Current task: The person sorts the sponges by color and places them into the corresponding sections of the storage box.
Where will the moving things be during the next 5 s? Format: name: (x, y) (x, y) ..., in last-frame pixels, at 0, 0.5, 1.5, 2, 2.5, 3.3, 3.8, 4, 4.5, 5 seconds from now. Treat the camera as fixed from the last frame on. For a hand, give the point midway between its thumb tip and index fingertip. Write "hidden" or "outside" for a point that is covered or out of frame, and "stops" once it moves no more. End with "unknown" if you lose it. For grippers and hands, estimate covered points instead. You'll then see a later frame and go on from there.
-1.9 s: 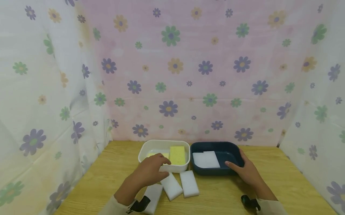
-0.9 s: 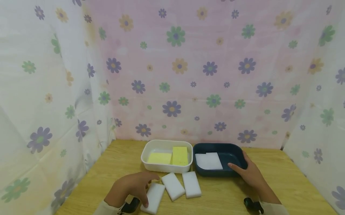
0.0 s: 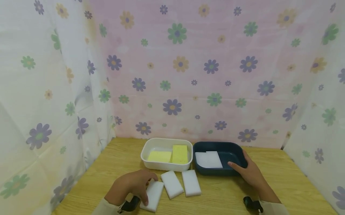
white sponge: (153, 195) (153, 196) (160, 192) (164, 182) (175, 174) (198, 153) (206, 148) (210, 149) (219, 150) (226, 152)
left hand: (149, 192) (151, 191) (155, 181) (158, 172) (166, 164) (187, 146) (195, 144) (199, 144) (206, 145) (215, 144)

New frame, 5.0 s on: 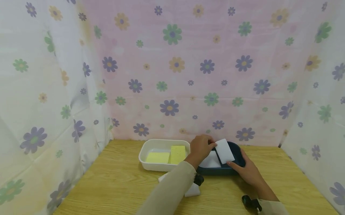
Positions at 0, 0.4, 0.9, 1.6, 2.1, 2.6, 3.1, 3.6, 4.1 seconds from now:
white sponge: (224, 151) (226, 156) stops
left hand: (212, 144) (216, 148) (215, 148) (205, 149) (195, 160) (191, 170) (192, 183) (193, 190) (190, 191)

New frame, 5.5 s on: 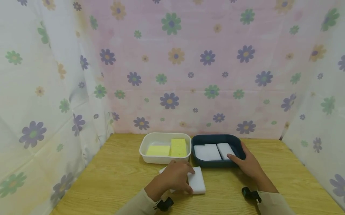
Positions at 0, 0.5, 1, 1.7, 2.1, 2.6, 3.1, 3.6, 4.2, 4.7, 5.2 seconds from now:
white sponge: (197, 180) (200, 175) (199, 171) (204, 159) (206, 152) (206, 148) (206, 150) (201, 151) stops
white sponge: (163, 170) (163, 170) (163, 170) (163, 170) (163, 170) (163, 170) (163, 170) (163, 170) (163, 170) (163, 170) (172, 178)
left hand: (191, 184) (194, 175) (198, 165) (199, 158) (200, 151) (201, 146) (200, 147) (194, 147) (176, 153) (164, 167) (164, 178)

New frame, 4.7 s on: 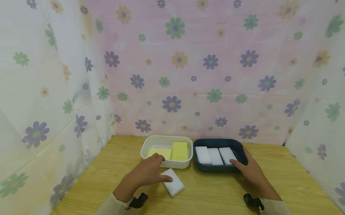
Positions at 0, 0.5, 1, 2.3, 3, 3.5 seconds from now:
white sponge: (173, 183) (173, 182) (180, 184) (193, 185) (213, 151) (220, 151)
left hand: (166, 170) (166, 182) (175, 180) (185, 181) (205, 152) (212, 152)

